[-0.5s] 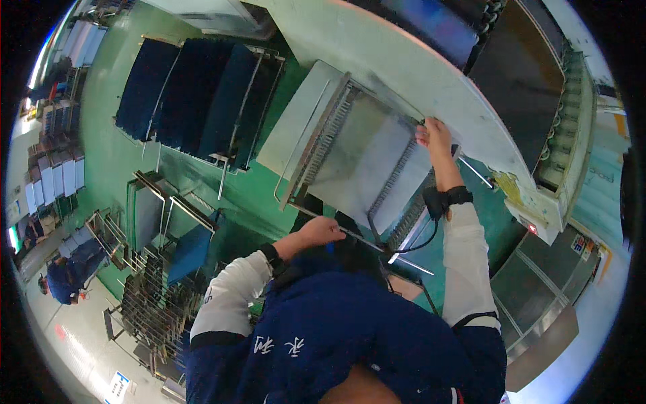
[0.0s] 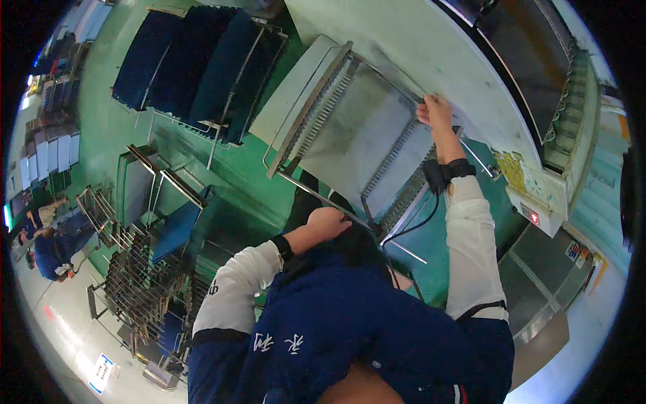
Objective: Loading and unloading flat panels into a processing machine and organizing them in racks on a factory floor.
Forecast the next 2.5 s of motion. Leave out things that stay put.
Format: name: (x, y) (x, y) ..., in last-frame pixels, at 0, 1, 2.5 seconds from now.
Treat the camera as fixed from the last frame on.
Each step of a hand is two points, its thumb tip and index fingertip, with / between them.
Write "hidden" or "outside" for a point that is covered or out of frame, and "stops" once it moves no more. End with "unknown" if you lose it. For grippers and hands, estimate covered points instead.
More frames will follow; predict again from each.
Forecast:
slotted metal panel rack: (360, 146) (359, 148) (376, 145)
left hand: (350, 225)/(337, 224) (350, 227)/(337, 227) (318, 149)/(308, 137)
right hand: (425, 94)/(423, 98) (426, 100)/(425, 102) (425, 191)/(429, 172)

